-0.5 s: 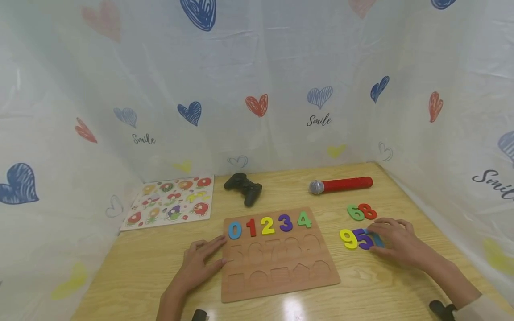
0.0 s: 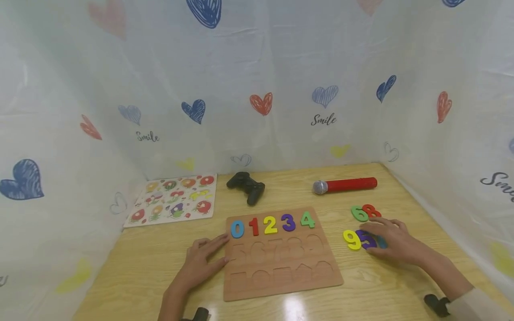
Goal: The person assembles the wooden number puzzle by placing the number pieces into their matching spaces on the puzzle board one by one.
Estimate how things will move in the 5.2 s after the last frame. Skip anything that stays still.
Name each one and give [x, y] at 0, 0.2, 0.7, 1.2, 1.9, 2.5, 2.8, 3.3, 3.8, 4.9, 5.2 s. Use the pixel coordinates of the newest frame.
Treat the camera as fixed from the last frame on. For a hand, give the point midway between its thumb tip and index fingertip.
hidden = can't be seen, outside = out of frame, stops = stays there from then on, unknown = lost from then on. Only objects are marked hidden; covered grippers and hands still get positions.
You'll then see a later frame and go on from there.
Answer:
purple number 5 piece: [366, 239] [366, 239] [367, 236] [358, 235] [343, 236] [336, 238] [332, 239] [323, 240] [315, 242] [302, 246] [297, 247]
right hand: [363, 243] [362, 243] [363, 242] [354, 240] [340, 241] [333, 242] [330, 243] [320, 244] [312, 245] [297, 250] [293, 251]

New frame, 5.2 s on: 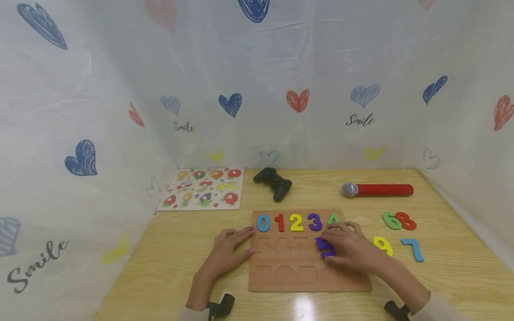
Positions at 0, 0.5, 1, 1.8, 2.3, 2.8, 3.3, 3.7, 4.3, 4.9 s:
purple number 5 piece: [325, 248] [319, 249] [313, 249] [301, 249] [295, 249] [288, 248] [282, 247] [276, 247] [270, 246] [265, 246]
right hand: [321, 251] [314, 253] [308, 252] [295, 253] [289, 253] [282, 253] [276, 251] [270, 251] [263, 250] [258, 250]

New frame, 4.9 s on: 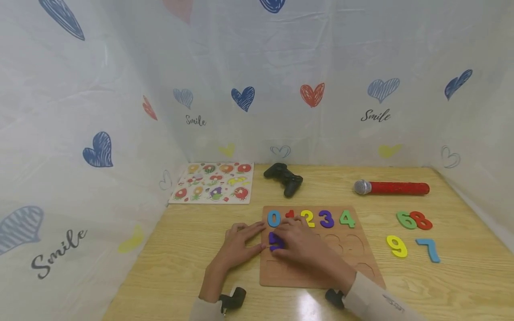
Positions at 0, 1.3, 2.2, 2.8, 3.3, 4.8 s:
right hand: [269, 246] [278, 248] [313, 246] [334, 244] [356, 239] [393, 224]

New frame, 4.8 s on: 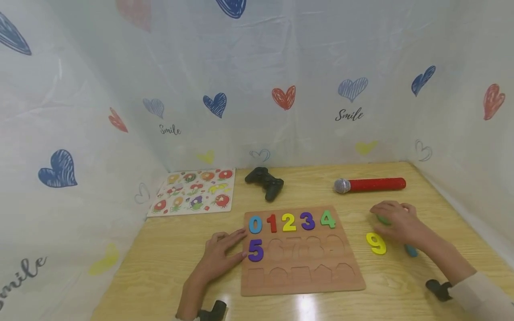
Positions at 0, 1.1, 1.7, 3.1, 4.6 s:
green number 6 piece: [384, 218] [384, 215] [383, 217] [363, 231] [337, 239]
right hand: [372, 222] [381, 218] [380, 222] [361, 236] [333, 244]

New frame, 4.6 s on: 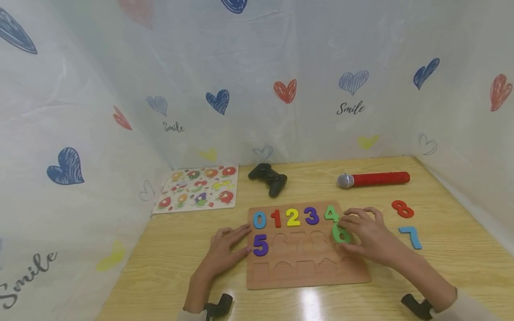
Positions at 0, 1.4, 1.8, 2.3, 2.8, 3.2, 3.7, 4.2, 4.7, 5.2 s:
green number 6 piece: [341, 234] [314, 241] [306, 242] [295, 242] [288, 242] [282, 242] stops
right hand: [338, 239] [309, 245] [301, 245] [289, 247] [282, 247] [277, 247] [276, 250] [296, 244] [324, 241] [350, 239]

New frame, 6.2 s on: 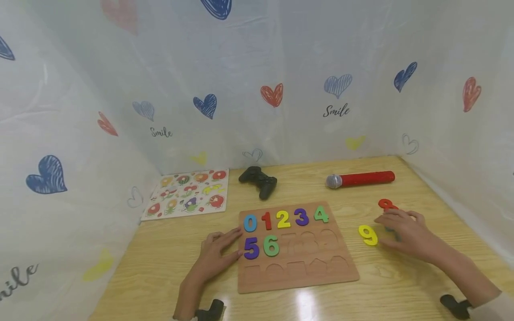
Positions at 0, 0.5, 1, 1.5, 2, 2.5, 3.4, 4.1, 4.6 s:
blue number 7 piece: [396, 235] [396, 235] [397, 232] [395, 230] [383, 229] [369, 232] [350, 235] [336, 238] [323, 238]
right hand: [378, 235] [390, 238] [396, 239] [393, 237] [383, 236] [370, 238] [349, 242] [334, 244] [321, 244]

